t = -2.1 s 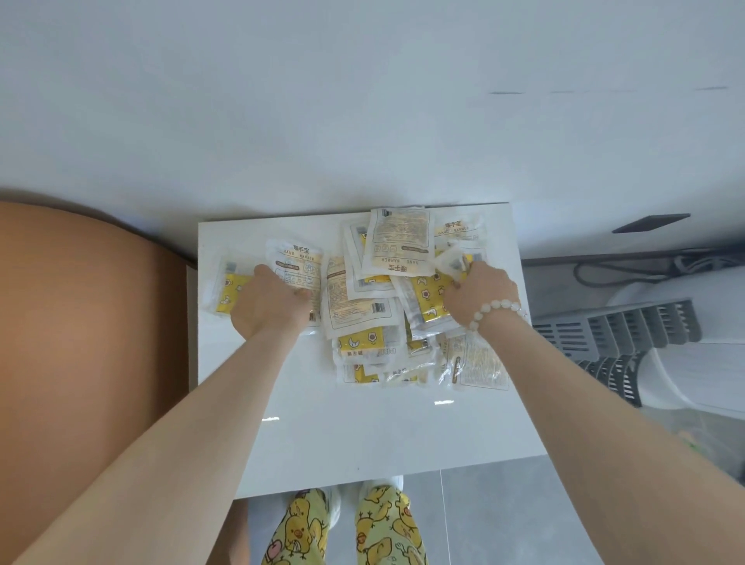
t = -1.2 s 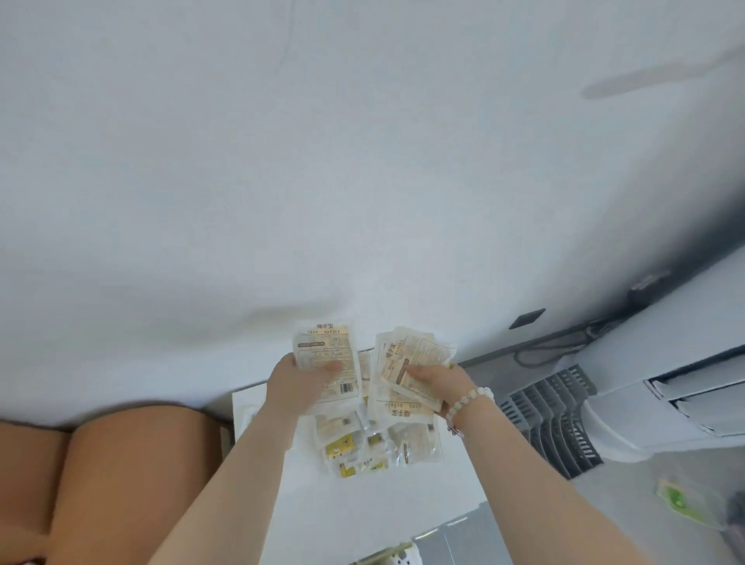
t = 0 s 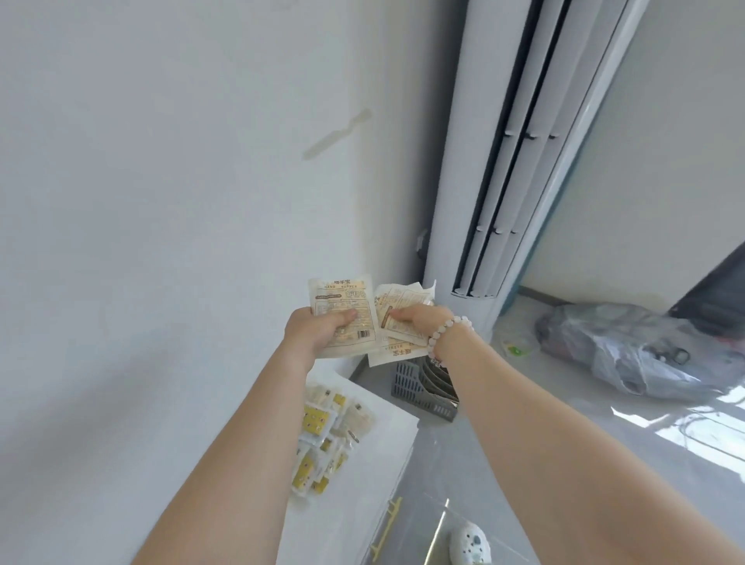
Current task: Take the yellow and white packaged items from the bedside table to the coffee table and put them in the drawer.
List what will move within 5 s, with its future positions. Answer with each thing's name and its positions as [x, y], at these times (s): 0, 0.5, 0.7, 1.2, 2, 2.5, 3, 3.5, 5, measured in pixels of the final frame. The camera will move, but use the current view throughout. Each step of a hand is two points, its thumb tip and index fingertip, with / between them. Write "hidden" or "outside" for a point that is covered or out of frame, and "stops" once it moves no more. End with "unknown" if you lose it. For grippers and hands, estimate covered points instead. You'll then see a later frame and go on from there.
bunch of white and yellow packets: [343, 315] [496, 325] [587, 348] outside outside hidden hidden hidden hidden
bunch of white and yellow packets: [402, 320] [542, 351] [627, 384] outside outside hidden hidden hidden hidden
left hand: [357, 312]/[349, 312] [507, 328]/[493, 325] [593, 354]/[574, 343] outside outside unknown
right hand: [385, 310]/[405, 319] [526, 335]/[540, 349] [617, 364]/[626, 383] outside outside unknown

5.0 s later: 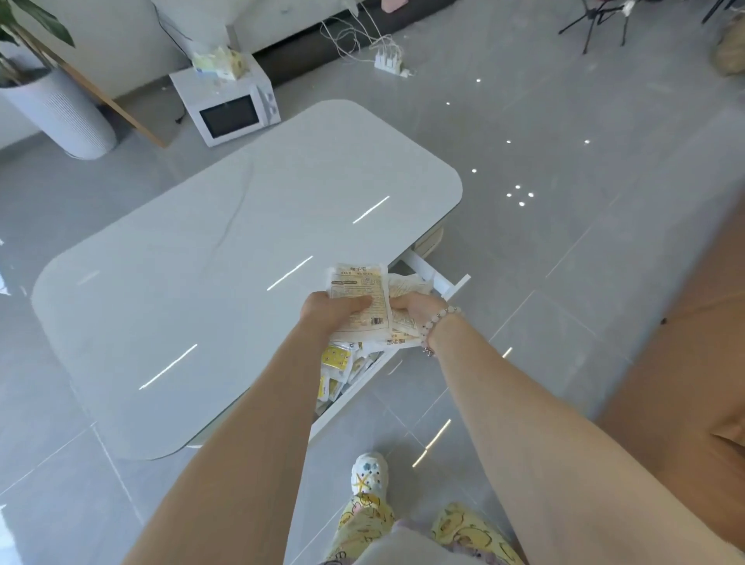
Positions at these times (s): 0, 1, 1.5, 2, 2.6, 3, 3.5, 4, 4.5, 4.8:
bunch of white and yellow packets: [359, 303] [374, 329] [354, 333] [348, 333] [342, 331] [342, 331] [342, 331] hidden hidden hidden
bunch of white and yellow packets: [406, 309] [401, 320] [372, 320] [372, 315] [367, 310] [358, 286] hidden hidden hidden hidden
left hand: [372, 298]/[358, 300] [381, 324]/[371, 339] [358, 324]/[343, 346] [342, 332]/[344, 356] [336, 349]/[335, 347] [308, 323]/[309, 322] [98, 331]/[93, 342] outside unknown
right hand: [394, 290]/[414, 302] [390, 319]/[396, 322] [371, 324]/[371, 326] [374, 315]/[381, 313] [374, 310]/[381, 316] [346, 252]/[344, 250] [137, 264]/[140, 266] outside unknown

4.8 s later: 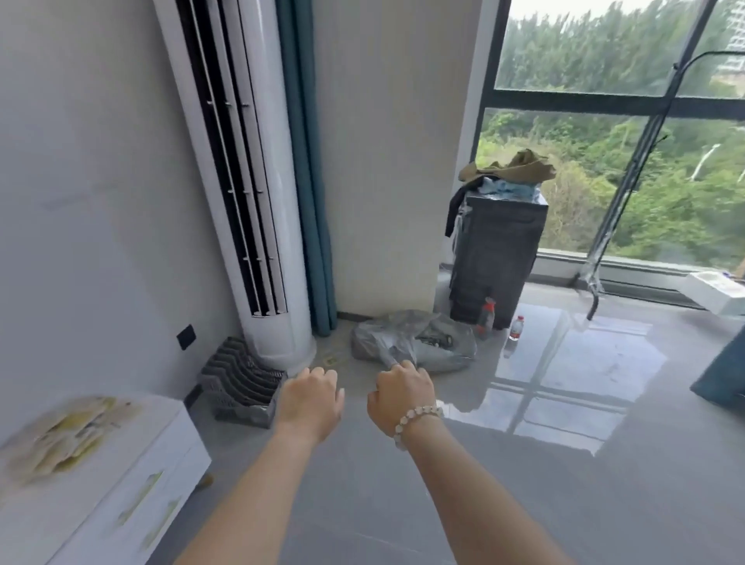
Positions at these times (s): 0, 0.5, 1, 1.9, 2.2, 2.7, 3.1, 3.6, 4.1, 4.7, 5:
crumpled bunch of yellow and white packets: hidden outside outside outside outside outside outside outside [16, 480] [18, 473] [13, 474]
stack of white printed packets: hidden hidden [38, 427] [38, 427] [38, 427] [38, 427] [38, 427] [43, 437] [57, 427] [70, 416] [82, 409]
left hand: [343, 380]/[329, 379] [233, 339]/[221, 346] [95, 385]/[78, 400] outside outside outside outside [37, 446]/outside [54, 440]/outside [3, 486]/outside [6, 482]/outside
right hand: [375, 382]/[381, 385] [255, 335]/[264, 341] [120, 373]/[132, 380] [28, 370]/[44, 375] [35, 363]/[49, 365] [62, 386]/[58, 376] [42, 416]/[57, 395] [37, 425]/[102, 395] [40, 428]/[85, 404] [53, 419]/[89, 406] [74, 411]/[95, 395]

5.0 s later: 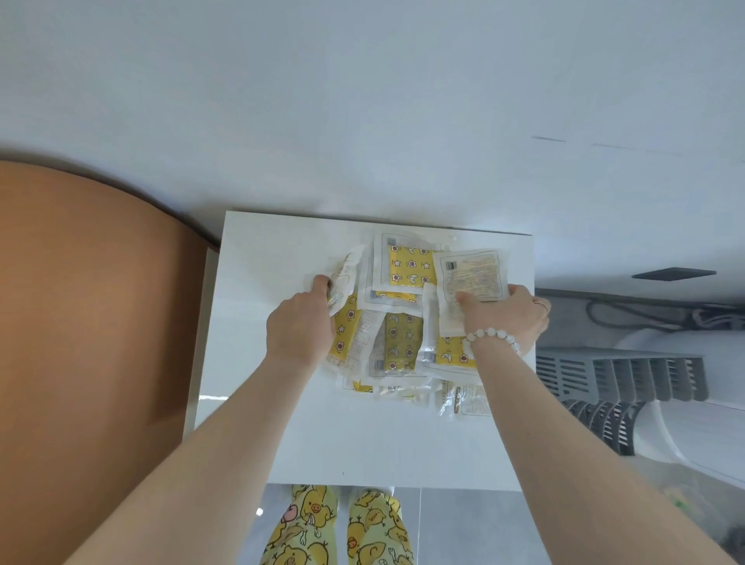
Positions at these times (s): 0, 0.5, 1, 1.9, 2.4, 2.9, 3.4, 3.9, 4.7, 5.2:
crumpled bunch of yellow and white packets: [343, 281] [336, 301] [312, 310] outside outside hidden hidden hidden hidden hidden
stack of white printed packets: [471, 289] [458, 347] [450, 366] outside outside hidden hidden hidden hidden hidden
left hand: [323, 304]/[323, 277] [315, 329]/[317, 298] [301, 329]/[305, 333] outside unknown
right hand: [464, 292]/[506, 291] [437, 343]/[479, 358] [434, 366]/[449, 370] outside outside unknown

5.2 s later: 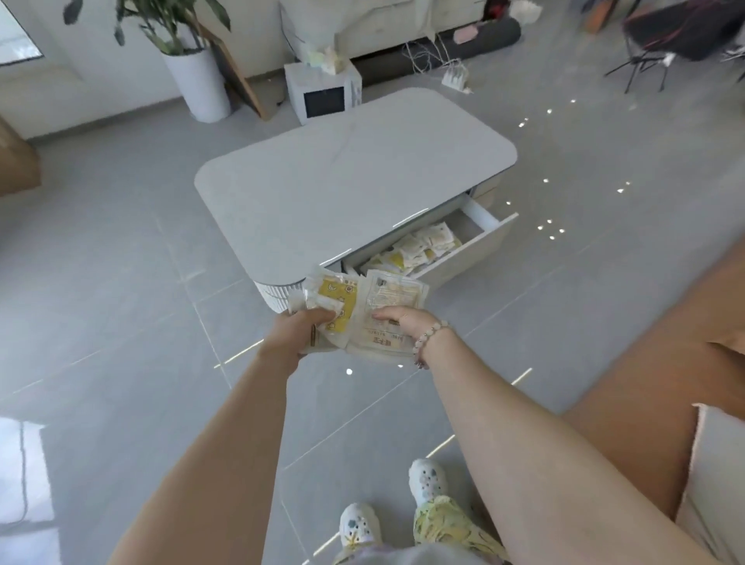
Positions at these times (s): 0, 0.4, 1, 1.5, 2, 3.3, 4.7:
crumpled bunch of yellow and white packets: [327, 306] [389, 264] [468, 218] [462, 180] [422, 185] [386, 266] hidden
stack of white printed packets: [390, 315] [446, 281] [511, 240] [503, 197] [457, 190] [407, 252] hidden
left hand: [333, 316]/[329, 308] [395, 273]/[392, 267] [473, 226]/[469, 222] [466, 186]/[465, 183] [428, 187]/[423, 191] [393, 262]/[385, 267] [347, 138]/[339, 149]
right hand: [364, 314]/[369, 317] [424, 273]/[425, 281] [502, 234]/[498, 241] [490, 182]/[482, 200] [443, 179]/[445, 198] [404, 254]/[410, 252] [369, 122]/[365, 129]

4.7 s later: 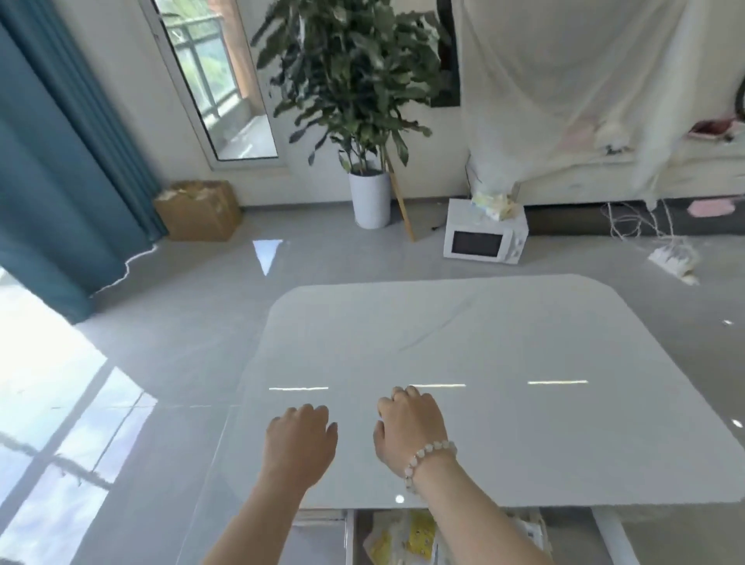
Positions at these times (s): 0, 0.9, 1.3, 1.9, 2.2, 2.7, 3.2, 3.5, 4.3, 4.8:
right hand: [377, 410]/[379, 405] outside unknown

